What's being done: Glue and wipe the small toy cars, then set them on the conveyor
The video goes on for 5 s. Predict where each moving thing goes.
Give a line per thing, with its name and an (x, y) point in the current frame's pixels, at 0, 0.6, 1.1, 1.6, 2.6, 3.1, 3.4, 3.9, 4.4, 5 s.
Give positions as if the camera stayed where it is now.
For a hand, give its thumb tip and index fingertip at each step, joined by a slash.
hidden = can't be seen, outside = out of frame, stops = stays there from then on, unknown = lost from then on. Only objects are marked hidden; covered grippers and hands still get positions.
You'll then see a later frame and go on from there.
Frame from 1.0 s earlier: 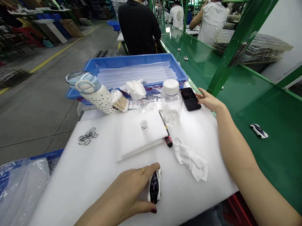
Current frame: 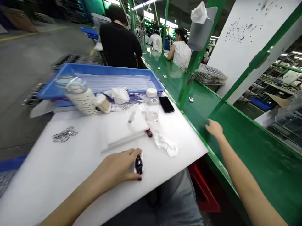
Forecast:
black and white toy car: (139, 164) (141, 160) (139, 161) (136, 157) (136, 155) (137, 155) (137, 155) (138, 164) stops
black and white toy car: (191, 123) (177, 128) (175, 127) stops
black and white toy car: (191, 99) (191, 99) (191, 99) (191, 99) (191, 99) (191, 99) (191, 99) (191, 99) (201, 109) (179, 136)
clear glue syringe: (132, 117) (132, 117) (128, 117) (140, 137) (149, 138) (138, 129) (133, 125) (124, 117) stops
left hand: (139, 172)/(140, 155) (142, 174)/(142, 154) (141, 170)/(140, 152) (139, 159)/(136, 155) (138, 157)/(136, 156) (139, 158)/(136, 154) (140, 159)/(136, 153) (138, 173)/(140, 153) (136, 172)/(141, 150) (136, 169)/(141, 150)
right hand: (201, 122)/(199, 119) (176, 130)/(173, 125) (122, 120)/(125, 124) (133, 129)/(147, 145) (129, 146)/(148, 145) unknown

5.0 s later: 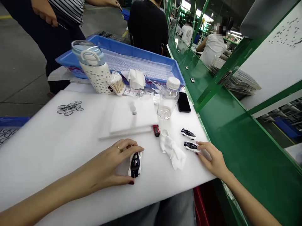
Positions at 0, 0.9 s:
black and white toy car: (135, 164) (120, 179)
black and white toy car: (191, 146) (176, 142)
white wiping cloth: (173, 151) (145, 159)
left hand: (132, 172)/(144, 151) (129, 170)/(137, 166)
right hand: (201, 154)/(198, 151) (142, 152)/(146, 158)

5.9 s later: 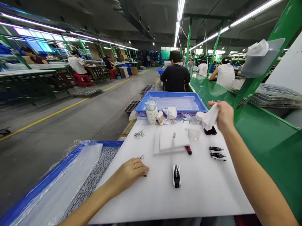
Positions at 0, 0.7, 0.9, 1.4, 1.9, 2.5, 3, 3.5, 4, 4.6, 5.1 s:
black and white toy car: (176, 176) (176, 176) (176, 176) (175, 177) (175, 177) (175, 176) (176, 184) (176, 183) (176, 183) (173, 179) (280, 190)
white wiping cloth: (210, 117) (170, 181) (179, 181) (184, 171) (183, 175) (183, 176) (186, 188) (179, 190) (196, 168) (199, 171) (199, 171)
small black-rimmed clear window piece: (147, 163) (166, 183) (170, 182) (173, 177) (174, 177) (175, 177) hidden hidden hidden hidden hidden
right hand: (216, 102)/(213, 110) (176, 184)/(171, 182) (178, 184)/(175, 182) (186, 168)/(183, 171) (181, 175)/(181, 176) (179, 176)/(181, 177) (188, 187)/(185, 185) (181, 193)/(179, 191) (188, 180)/(185, 175) (177, 181)/(176, 171) (265, 167)/(272, 165)

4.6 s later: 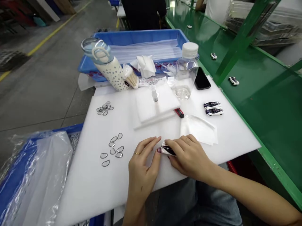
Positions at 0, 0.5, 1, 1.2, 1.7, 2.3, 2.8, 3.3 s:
black and white toy car: (168, 150) (282, 130) (293, 141) (298, 146) (298, 146) (298, 146) hidden hidden
black and white toy car: (234, 81) (234, 81) (244, 86) (200, 124) (170, 148) (156, 174) (165, 168) (165, 160)
clear glue syringe: (155, 95) (155, 95) (155, 95) (155, 95) (159, 96) (164, 96) (167, 129) (188, 139)
left hand: (158, 148)/(162, 138) (166, 150)/(169, 144) unknown
right hand: (173, 150)/(170, 140) (263, 112)/(269, 108) (240, 85)/(245, 84) (210, 126)/(203, 113) (162, 104)/(160, 95) (156, 104)/(155, 107) (157, 135)/(168, 143) (207, 117)/(192, 151)

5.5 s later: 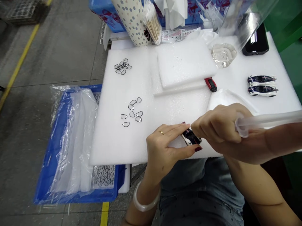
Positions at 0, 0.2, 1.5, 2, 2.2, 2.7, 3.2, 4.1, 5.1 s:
black and white toy car: (191, 136) (192, 137) (190, 130) stops
white wiping cloth: (227, 99) (232, 103) (254, 118) (285, 131) (292, 134) outside (194, 140) (219, 137) (202, 128)
small black-rimmed clear window piece: hidden hidden hidden (161, 122) (158, 122) (171, 128) (183, 138) (183, 142) (191, 132)
left hand: (203, 144)/(193, 131) (203, 146)/(192, 129) (135, 119)/(141, 120) (155, 121)/(160, 120) (159, 124)/(157, 123) (174, 130)/(173, 127) (179, 144)/(179, 136) (183, 145)/(182, 137) (186, 134)/(190, 125)

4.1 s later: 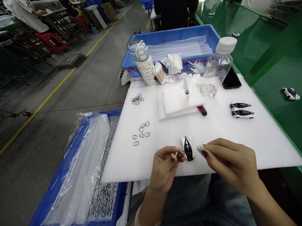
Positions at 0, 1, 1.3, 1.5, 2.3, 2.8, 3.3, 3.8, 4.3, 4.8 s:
black and white toy car: (188, 148) (188, 148) (188, 148) (188, 148) (189, 148) (190, 149) (189, 154) (187, 152) (225, 138) outside
black and white toy car: (291, 94) (291, 94) (291, 94) (291, 94) (291, 94) (291, 94) (291, 94) (291, 94) (291, 94) outside
white wiping cloth: (201, 149) (196, 146) (196, 147) (198, 146) (199, 144) (196, 145) (202, 147) (197, 160) (217, 129) (217, 129)
small black-rimmed clear window piece: (179, 154) (187, 149) (188, 149) (188, 150) (188, 150) (188, 151) hidden hidden hidden hidden
left hand: (179, 156)/(178, 151) (184, 151)/(186, 142) (183, 151)/(186, 142) (184, 151)/(187, 143) (184, 152)/(187, 142) (184, 152)/(188, 143) (187, 153)/(189, 144) (183, 152)/(189, 144) (181, 153)/(182, 139) (190, 159)/(194, 142)
right hand: (207, 150)/(201, 151) (193, 148)/(194, 150) (193, 148)/(193, 151) (191, 148)/(193, 151) (191, 147)/(194, 152) (191, 148)/(195, 152) (207, 151)/(202, 149) (203, 159)/(196, 156) (224, 139)/(222, 123) outside

